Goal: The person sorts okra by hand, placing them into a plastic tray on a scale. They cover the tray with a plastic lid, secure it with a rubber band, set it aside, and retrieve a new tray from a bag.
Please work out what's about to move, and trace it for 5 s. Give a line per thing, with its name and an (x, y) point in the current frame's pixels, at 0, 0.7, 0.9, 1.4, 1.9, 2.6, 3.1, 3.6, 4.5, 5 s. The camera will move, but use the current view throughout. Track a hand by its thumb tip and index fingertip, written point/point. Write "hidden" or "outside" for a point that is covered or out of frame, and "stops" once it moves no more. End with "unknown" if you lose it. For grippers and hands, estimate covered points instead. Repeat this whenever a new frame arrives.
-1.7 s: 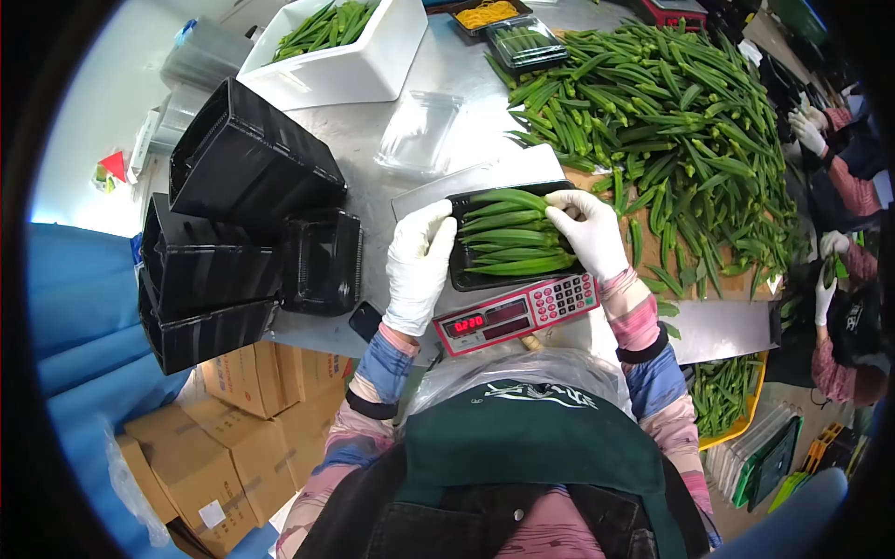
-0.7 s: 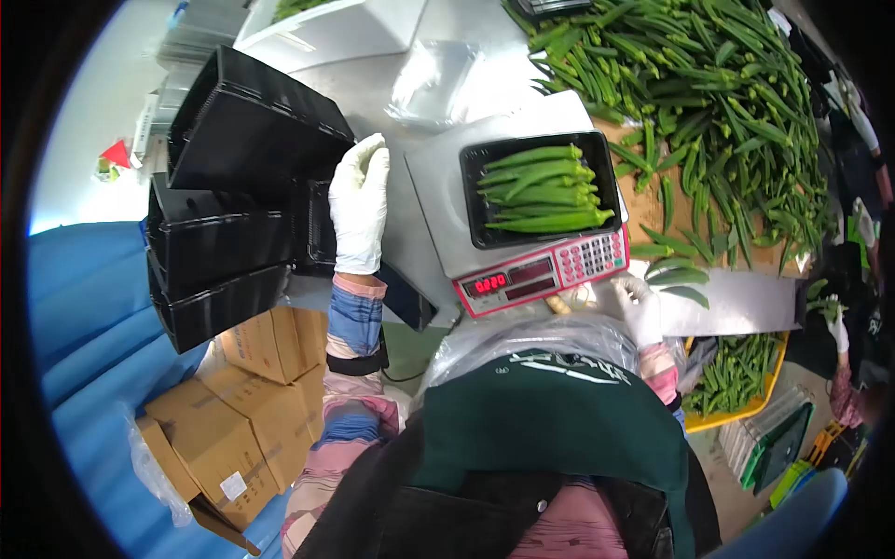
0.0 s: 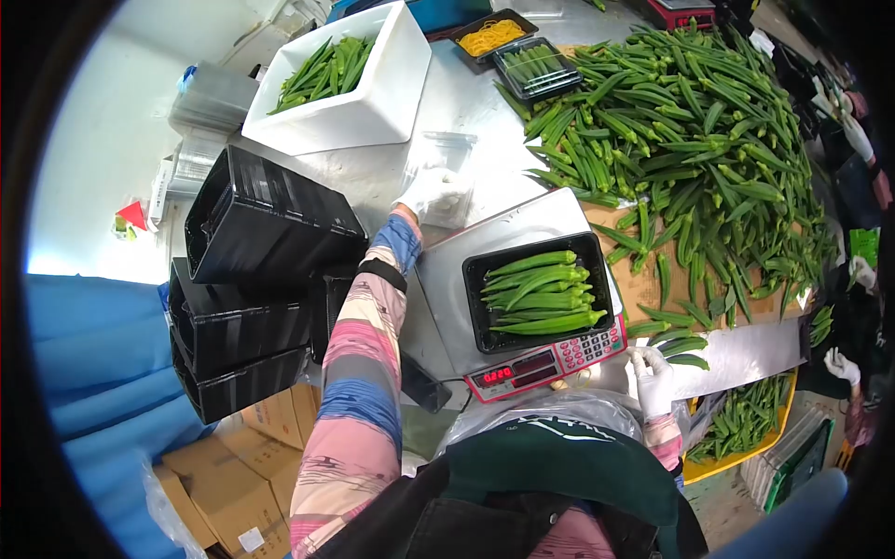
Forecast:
black plastic tray of okra: (538, 292) (538, 292) (538, 292) (538, 292) (538, 292) (538, 291) (538, 285) (538, 282) (535, 290) (546, 317)
clear plastic lid: (439, 170) (440, 173) (438, 173) (430, 179) (552, 362) (538, 294) (538, 287) (538, 286) (538, 293) (552, 323)
left hand: (466, 187)/(462, 192) (466, 183)/(462, 192) (469, 182)/(460, 186) (432, 161)/(425, 153) (530, 357)/(542, 342) (486, 284)/(458, 246) (487, 271)/(464, 236) (474, 342)/(475, 324) (459, 260)/(468, 252) (469, 292)/(495, 283)
right hand: (633, 355)/(630, 355) (630, 349)/(626, 347) (630, 346)/(626, 346) (649, 347)/(646, 345) (614, 397)/(637, 310) (594, 264)/(599, 231) (595, 254)/(594, 225) (612, 318)/(603, 311) (583, 224)/(581, 237) (596, 237)/(583, 240)

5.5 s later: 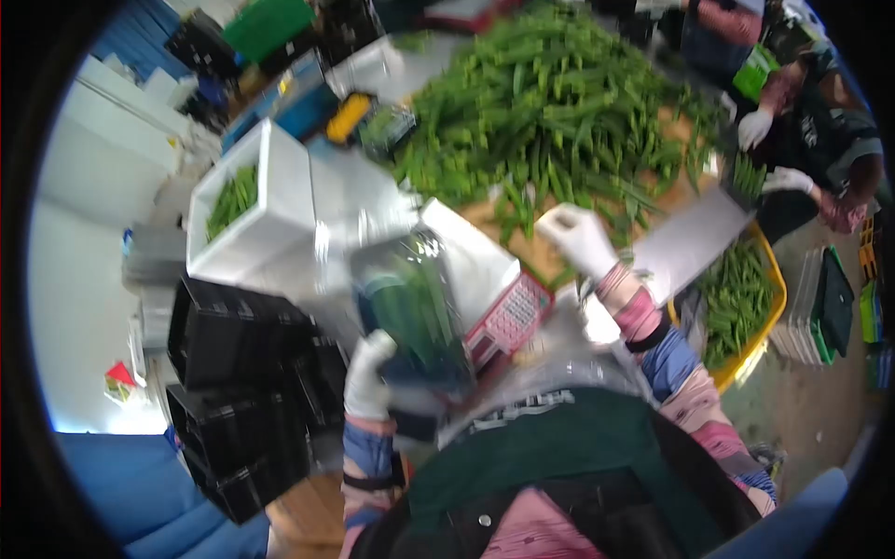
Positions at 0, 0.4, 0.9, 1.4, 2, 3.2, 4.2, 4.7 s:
black plastic tray of okra: (410, 310) (377, 320) (420, 322) (482, 326) (546, 352) (389, 174) (383, 132) (383, 132)
clear plastic lid: (410, 309) (377, 318) (419, 320) (481, 324) (545, 349) (389, 172) (381, 129) (381, 129)
black plastic tray of okra: (745, 179) (745, 179) (745, 179) (745, 179) (745, 179) (666, 249) (671, 261) (606, 260)
left hand: (390, 345)/(399, 323) (360, 353)/(370, 335) (398, 359)/(407, 337) (457, 365)/(463, 342) (517, 377)/(517, 305) (378, 206)/(372, 185) (408, 159)/(410, 159) (501, 275)/(494, 251)
right hand: (540, 226)/(541, 227) (564, 326)/(567, 321) (575, 311)/(579, 307) (528, 331)/(518, 323) (572, 244)/(543, 243) (682, 243)/(691, 232) (707, 273)/(711, 277) (644, 276)/(645, 282)

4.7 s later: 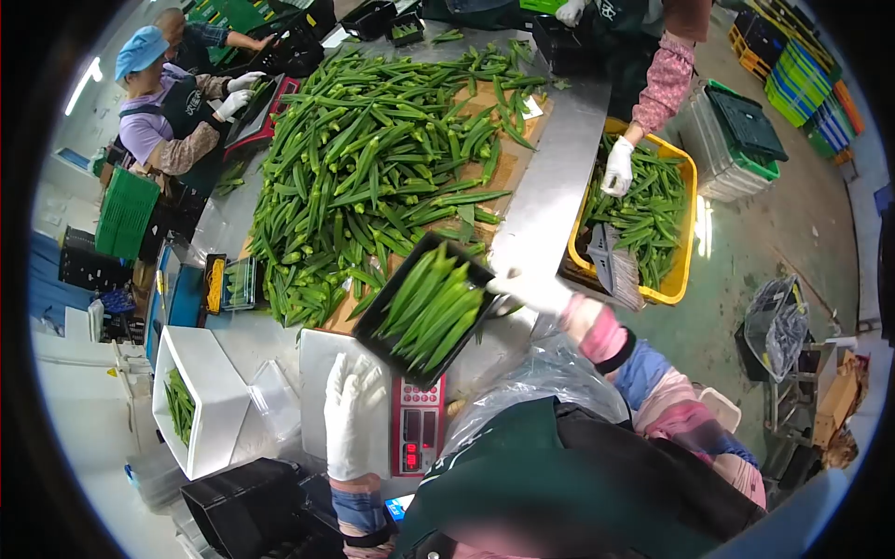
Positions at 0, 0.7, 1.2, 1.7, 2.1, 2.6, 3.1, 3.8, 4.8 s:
black plastic tray of okra: (431, 309) (363, 426) (358, 419) (362, 417) (348, 427) stops
okra pod: hidden hidden hidden hidden hidden (334, 445) (331, 435) (344, 367) (454, 366)
left hand: (351, 382)/(346, 358) (339, 454)/(328, 436) (307, 483)/(290, 477) (312, 490)/(294, 487) (310, 494)/(297, 488) (310, 520)/(302, 516) (314, 513)/(306, 508) (311, 502)/(302, 495) (287, 396)/(292, 400)
right hand: (490, 286)/(497, 289) (404, 407)/(417, 409) (404, 366)/(404, 367) (395, 383)/(385, 373) (355, 399)/(342, 393) (359, 426)/(341, 422) (347, 406)/(334, 405) (368, 358)/(373, 358) (438, 355)/(440, 353)

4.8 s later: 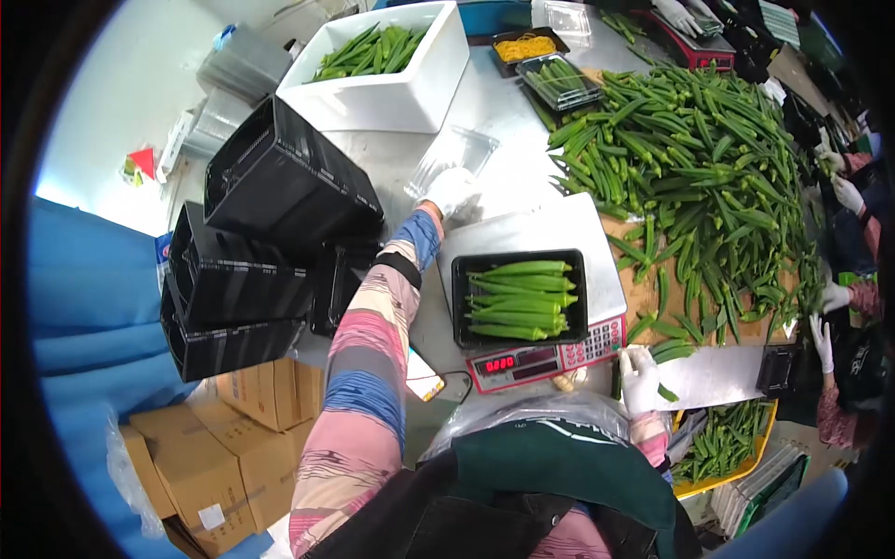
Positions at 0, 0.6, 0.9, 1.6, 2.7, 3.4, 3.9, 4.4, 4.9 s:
clear plastic lid: (453, 166) (455, 170) (459, 167) (455, 170) (548, 319) (518, 295) (519, 293) (518, 289) (529, 292)
left hand: (480, 188)/(475, 193) (479, 190)/(473, 190) (479, 183)/(472, 192) (477, 181)/(469, 182) (504, 316)/(510, 293) (468, 287)/(447, 250) (464, 280)/(449, 249) (452, 337)/(451, 319) (470, 345)/(476, 337)
right hand: (623, 356)/(623, 356) (626, 346)/(626, 348) (626, 347)/(624, 346) (626, 348)/(623, 347) (599, 339)/(613, 291) (570, 273)/(580, 243) (572, 271)/(580, 242) (585, 327)/(576, 319) (599, 320)/(594, 324)

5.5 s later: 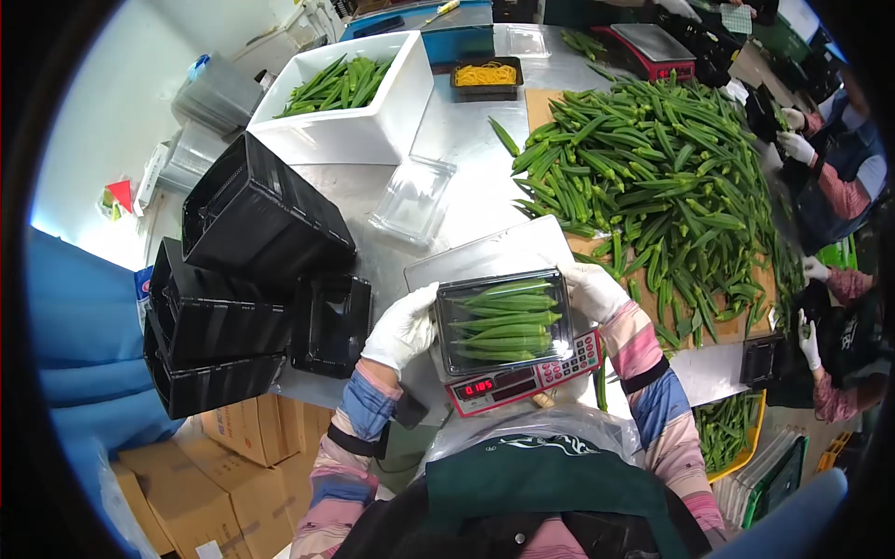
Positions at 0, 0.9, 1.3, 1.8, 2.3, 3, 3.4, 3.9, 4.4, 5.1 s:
black plastic tray of okra: (505, 321) (497, 379) (478, 347) (524, 323) (605, 378) (606, 451) (579, 439) (534, 246) (546, 108) (514, 113)
clear plastic lid: (505, 320) (497, 378) (478, 345) (526, 320) (606, 376) (607, 449) (579, 437) (534, 242) (546, 104) (514, 110)
left hand: (434, 289)/(449, 285) (472, 398)/(486, 375) (469, 386)/(464, 354) (497, 361)/(516, 339) (565, 412)/(585, 371) (578, 466)/(602, 389) (550, 460)/(559, 384) (503, 262)/(516, 244) (524, 100)/(529, 99) (463, 92)/(471, 93)
right hand: (557, 264)/(550, 270) (588, 377)/(591, 378) (588, 391)/(593, 384) (593, 389)/(592, 377) (613, 363)/(606, 357) (722, 332)/(692, 323) (662, 535)/(657, 508) (708, 393)/(691, 385) (674, 351)/(661, 351) (660, 368)/(648, 364)

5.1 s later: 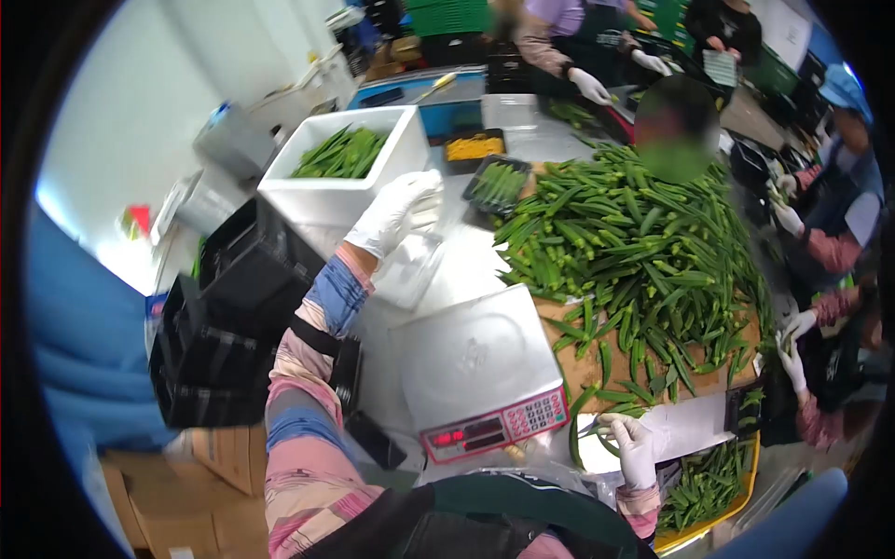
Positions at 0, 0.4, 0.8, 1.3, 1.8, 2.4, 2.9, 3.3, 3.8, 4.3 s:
large clear plastic bag: hidden outside outside outside outside outside outside outside (337, 548) (337, 547)
left hand: (432, 179)/(441, 179) (381, 466)/(399, 448) outside outside outside outside outside outside outside outside
right hand: (615, 421)/(605, 418) (569, 459)/(562, 456) (519, 497)/(519, 497) outside outside outside outside outside (292, 555)/(291, 552) (300, 556)/(298, 552)

